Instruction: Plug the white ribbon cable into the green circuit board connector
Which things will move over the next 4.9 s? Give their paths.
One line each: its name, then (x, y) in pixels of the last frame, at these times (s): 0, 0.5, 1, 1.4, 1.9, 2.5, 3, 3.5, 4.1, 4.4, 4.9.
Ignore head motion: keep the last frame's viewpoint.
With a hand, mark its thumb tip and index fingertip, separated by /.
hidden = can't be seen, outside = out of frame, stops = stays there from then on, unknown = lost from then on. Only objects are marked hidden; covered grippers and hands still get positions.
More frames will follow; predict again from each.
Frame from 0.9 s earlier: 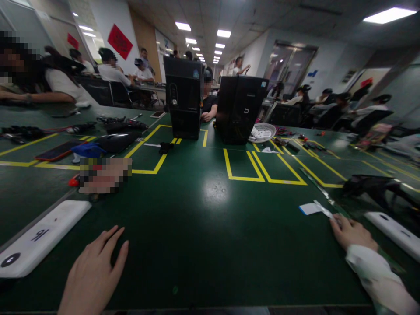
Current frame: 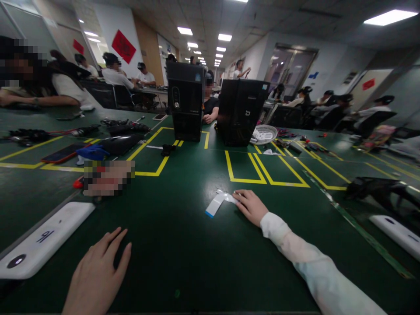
white ribbon cable: (219, 200) (170, 243) (170, 241) (170, 241) (170, 241) (170, 241) (170, 241) (170, 241) (170, 241) (170, 241) (175, 239)
long green circuit board: (335, 203) (335, 203) (335, 203) (333, 202) (314, 201) (291, 207) (274, 201) (221, 197) (194, 197) stops
left hand: (131, 247)/(125, 231) (130, 248)/(124, 232) (139, 240)/(134, 224) (145, 232)/(139, 218) (145, 233)/(139, 218) (145, 234)/(140, 217) (146, 232)/(140, 217) (146, 233)/(140, 217) (146, 233)/(140, 217) (146, 233)/(139, 218) (182, 239)/(198, 226)
right hand: (236, 203)/(232, 197) (195, 247)/(187, 224) (243, 202)/(241, 189) (320, 201)/(334, 204) (307, 206)/(314, 202) (307, 224)/(305, 213) (296, 225)/(295, 211) (247, 218)/(243, 203) (217, 221)/(216, 205) (227, 212)/(221, 200) (226, 217)/(220, 203)

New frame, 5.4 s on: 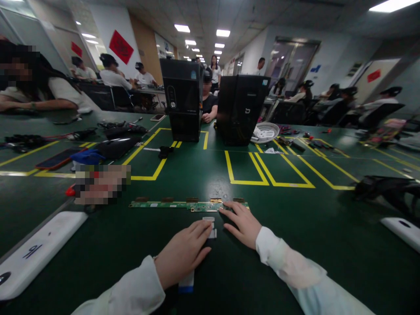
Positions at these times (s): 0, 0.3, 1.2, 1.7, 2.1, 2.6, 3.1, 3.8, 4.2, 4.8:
white ribbon cable: (193, 243) (198, 239) (198, 237) stops
left hand: (210, 249)/(215, 227) (213, 244)/(217, 222) (215, 241)/(216, 221) (218, 246)/(217, 221) (217, 245)/(217, 220) (220, 245)/(218, 220) (197, 227)/(199, 211) (130, 254)/(134, 232) (135, 244)/(137, 226) (135, 245)/(135, 226)
right hand: (225, 224)/(219, 210) (225, 224)/(219, 210) (224, 225)/(219, 211) (225, 224)/(219, 211) (224, 225)/(219, 211) (224, 226)/(219, 211) (226, 226)/(219, 210) (226, 225)/(219, 210) (216, 236)/(208, 219) (215, 236)/(208, 219)

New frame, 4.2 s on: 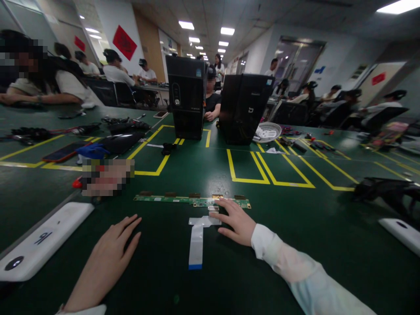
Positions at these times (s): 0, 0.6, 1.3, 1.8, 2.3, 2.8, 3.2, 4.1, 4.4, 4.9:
white ribbon cable: (198, 230) (197, 230) (277, 253) (293, 232) (305, 215) (314, 202) (309, 203) (186, 212) (165, 244) (162, 248)
long green circuit board: (192, 200) (192, 201) (279, 220) (299, 215) (320, 210) (338, 205) stops
right hand: (218, 230)/(210, 214) (217, 230)/(209, 214) (306, 267)/(293, 245) unknown

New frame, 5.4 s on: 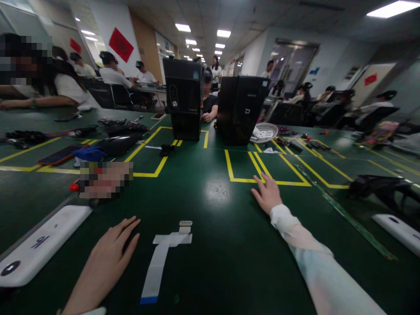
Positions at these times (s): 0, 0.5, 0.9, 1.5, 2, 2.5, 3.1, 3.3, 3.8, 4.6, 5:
long green circuit board: (332, 201) (331, 200) (317, 200) (316, 210) (293, 199) (281, 198) (211, 202) (197, 202) (187, 203) stops
left hand: (138, 238)/(138, 220) (137, 238)/(137, 221) (138, 238)/(138, 221) (138, 238)/(138, 220) (138, 238)/(138, 220) (138, 238)/(138, 220) (139, 238)/(139, 220) (139, 238)/(139, 220) (138, 238)/(138, 220) (139, 238)/(140, 221) (179, 254)/(192, 234)
right hand: (253, 189)/(255, 178) (327, 199)/(336, 204) (316, 208)/(324, 206) (340, 241)/(359, 241) (344, 223)/(339, 218) (328, 213)/(324, 208) (257, 213)/(252, 202) (242, 216)/(239, 204) (231, 220)/(227, 206) (224, 222)/(217, 209) (225, 222)/(218, 209)

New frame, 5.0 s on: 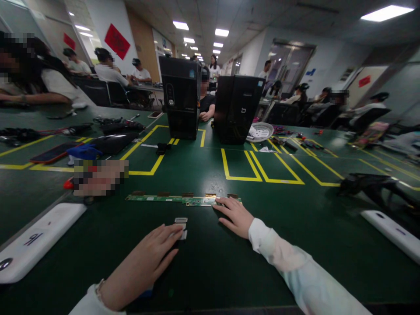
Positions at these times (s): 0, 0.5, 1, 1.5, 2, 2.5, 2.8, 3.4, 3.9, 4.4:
white ribbon cable: (161, 244) (192, 235) (194, 231) (193, 229) stops
left hand: (174, 250)/(187, 230) (204, 238)/(213, 223) (209, 236)/(214, 219) (210, 236)/(212, 216) (211, 235)/(212, 216) (211, 234)/(212, 215) (211, 232)/(213, 214) (211, 229)/(213, 214) (199, 216)/(205, 206) (135, 247)/(137, 229)

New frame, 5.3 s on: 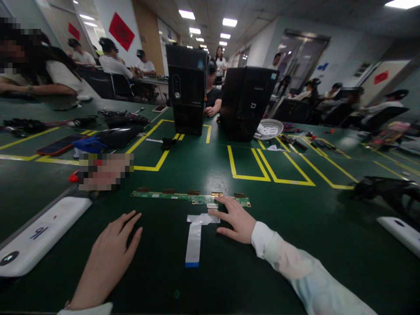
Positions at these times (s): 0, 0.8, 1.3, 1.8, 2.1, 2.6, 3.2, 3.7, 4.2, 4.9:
white ribbon cable: (196, 227) (244, 236) (316, 252) (319, 218) (321, 202) (320, 206) (292, 197) (219, 193) (181, 237) (175, 246)
long green circuit board: (191, 198) (242, 205) (328, 231) (337, 211) (341, 201) stops
right hand: (217, 231)/(208, 212) (266, 242)/(256, 223) (347, 277)/(336, 253) unknown

